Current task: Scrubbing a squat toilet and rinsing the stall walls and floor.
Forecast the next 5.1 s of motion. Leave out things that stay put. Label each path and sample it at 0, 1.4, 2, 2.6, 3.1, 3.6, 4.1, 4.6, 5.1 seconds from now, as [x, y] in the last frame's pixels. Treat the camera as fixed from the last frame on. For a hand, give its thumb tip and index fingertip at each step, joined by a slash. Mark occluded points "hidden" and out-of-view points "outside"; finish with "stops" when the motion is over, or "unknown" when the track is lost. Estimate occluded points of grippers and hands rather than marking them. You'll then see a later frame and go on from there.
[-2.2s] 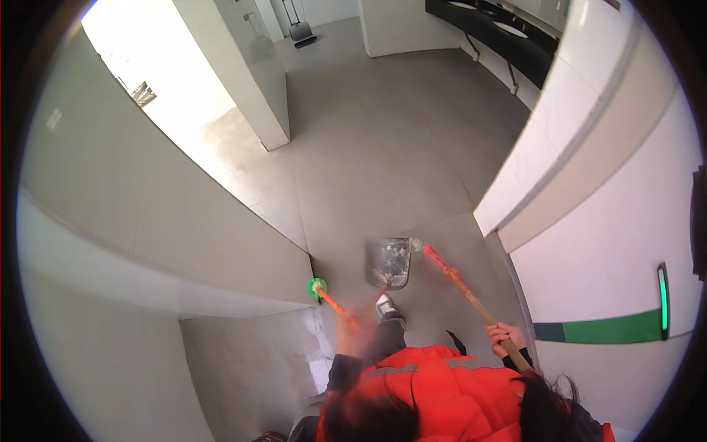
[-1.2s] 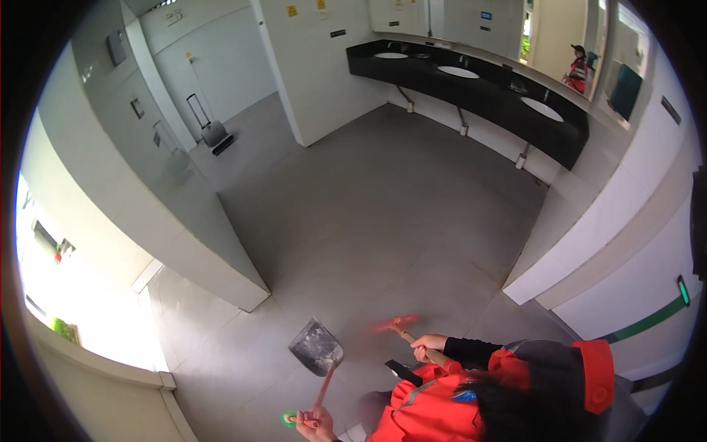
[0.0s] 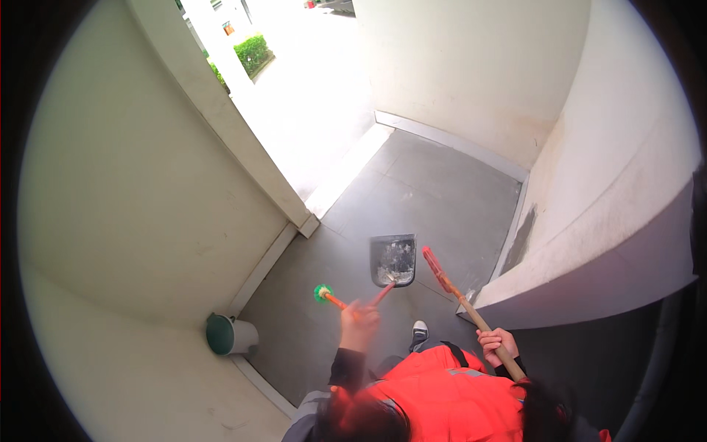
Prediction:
black dustpan with long red handle: [392, 262] [317, 91] [303, 77] [310, 57] [319, 42] [351, 27] [377, 16] [394, 12] [414, 7]
green toilet brush with orange handle: [337, 303] [291, 110] [282, 88] [290, 66] [304, 48] [332, 29] [357, 18] [378, 10] hidden
red floor brush with long wooden handle: [473, 314] [376, 89] [347, 59] [351, 48] [367, 36] [379, 35] [397, 20] [418, 11] [430, 12]
left hand: [358, 300]/[359, 310] [299, 108]/[301, 109] [285, 87]/[286, 86] [294, 64]/[294, 65] [309, 47]/[309, 45] [336, 29]/[335, 29] [361, 15]/[360, 15] [381, 11]/[381, 10] [400, 5]/[400, 5]
right hand: [493, 333]/[483, 330] [383, 90]/[385, 90] [349, 60]/[348, 61] [353, 48]/[353, 48] [370, 35]/[370, 36] [380, 35]/[380, 35] [400, 20]/[399, 20] [419, 10]/[418, 11] [430, 11]/[430, 12]

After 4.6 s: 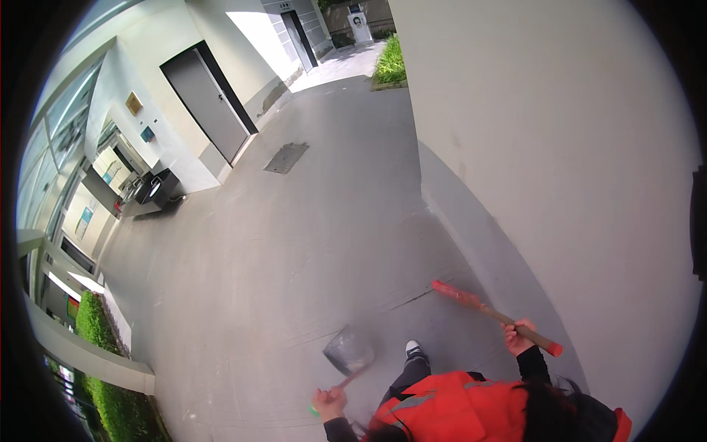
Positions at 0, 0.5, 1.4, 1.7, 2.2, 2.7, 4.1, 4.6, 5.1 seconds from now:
black dustpan with long red handle: [349, 351] [328, 227] [308, 139] [310, 115] [312, 96] [312, 84] [321, 59] [326, 54] [325, 51]
green toilet brush with orange handle: [317, 409] hidden hidden hidden hidden [297, 89] [310, 61] [313, 56] [316, 52]
red floor brush with long wooden handle: [497, 316] [442, 236] [368, 107] [367, 107] [357, 87] [355, 68] [348, 45] [349, 47] [349, 42]
left hand: [318, 391]/[321, 399] [293, 264]/[295, 268] [284, 148]/[284, 149] [287, 124]/[286, 125] [292, 104]/[293, 102] [299, 89]/[299, 87] [311, 61]/[312, 60] [315, 57]/[316, 56] [318, 52]/[318, 52]
right hand: [518, 322]/[505, 324] [443, 233]/[445, 238] [369, 106]/[369, 109] [366, 108]/[366, 109] [359, 85]/[358, 86] [357, 68]/[356, 69] [349, 45]/[347, 45] [348, 48]/[348, 48] [350, 41]/[349, 42]

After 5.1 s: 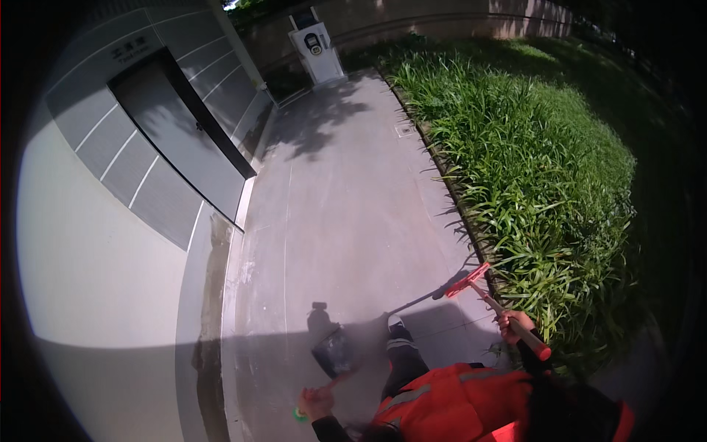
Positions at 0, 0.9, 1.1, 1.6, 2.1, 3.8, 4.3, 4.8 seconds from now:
black dustpan with long red handle: [336, 352] [298, 157] [295, 140] [295, 104] [300, 83] [287, 58] [281, 56] [276, 57]
green toilet brush with orange handle: [305, 412] [270, 200] [271, 175] [275, 128] [282, 101] [280, 67] [276, 63] [270, 65]
red floor brush with long wooden handle: [498, 308] [400, 160] [382, 133] [360, 89] [354, 84] [307, 57] [294, 55] [288, 56]
left hand: [305, 388]/[308, 396] [272, 196]/[274, 194] [273, 174]/[275, 172] [280, 125]/[280, 126] [283, 101]/[284, 101] [284, 66]/[284, 67] [280, 62]/[281, 63] [274, 64]/[274, 64]
right hand: [504, 312]/[502, 317] [402, 158]/[401, 159] [386, 132]/[385, 133] [365, 92]/[364, 94] [355, 85]/[356, 85] [310, 56]/[309, 58] [296, 55]/[295, 57] [290, 56]/[289, 58]

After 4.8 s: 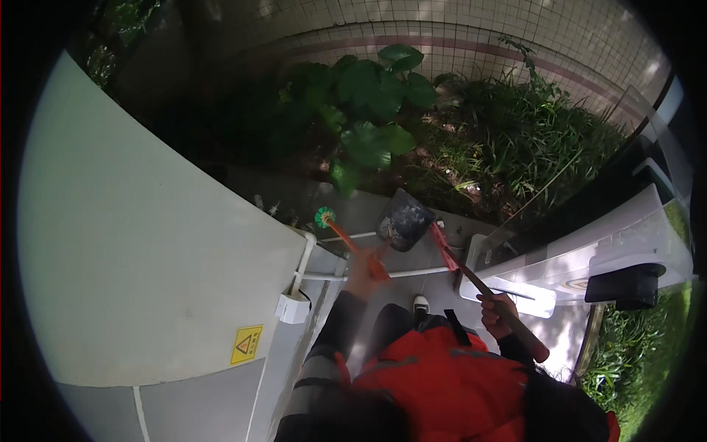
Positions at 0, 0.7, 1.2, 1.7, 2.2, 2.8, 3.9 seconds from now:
black dustpan with long red handle: [405, 222] [279, 125] [237, 116] [206, 135] [187, 164] [178, 172] [175, 171]
green toilet brush with orange handle: [345, 238] [263, 156] [221, 156] [194, 178] [186, 204] [185, 219] [168, 178]
red floor brush with long wooden handle: [486, 292] [355, 125] [291, 94] [252, 98] [213, 112] [186, 134] [151, 184]
left hand: [374, 248]/[371, 254] [284, 152]/[283, 159] [239, 148]/[242, 150] [205, 170]/[208, 173] [198, 199]/[198, 201] [192, 216]/[191, 223] [221, 220]/[221, 223]
right hand: [495, 296]/[481, 297] [378, 127]/[365, 135] [305, 89]/[298, 99] [260, 92]/[257, 99] [215, 108]/[215, 114] [185, 131]/[187, 134] [170, 173]/[175, 174]

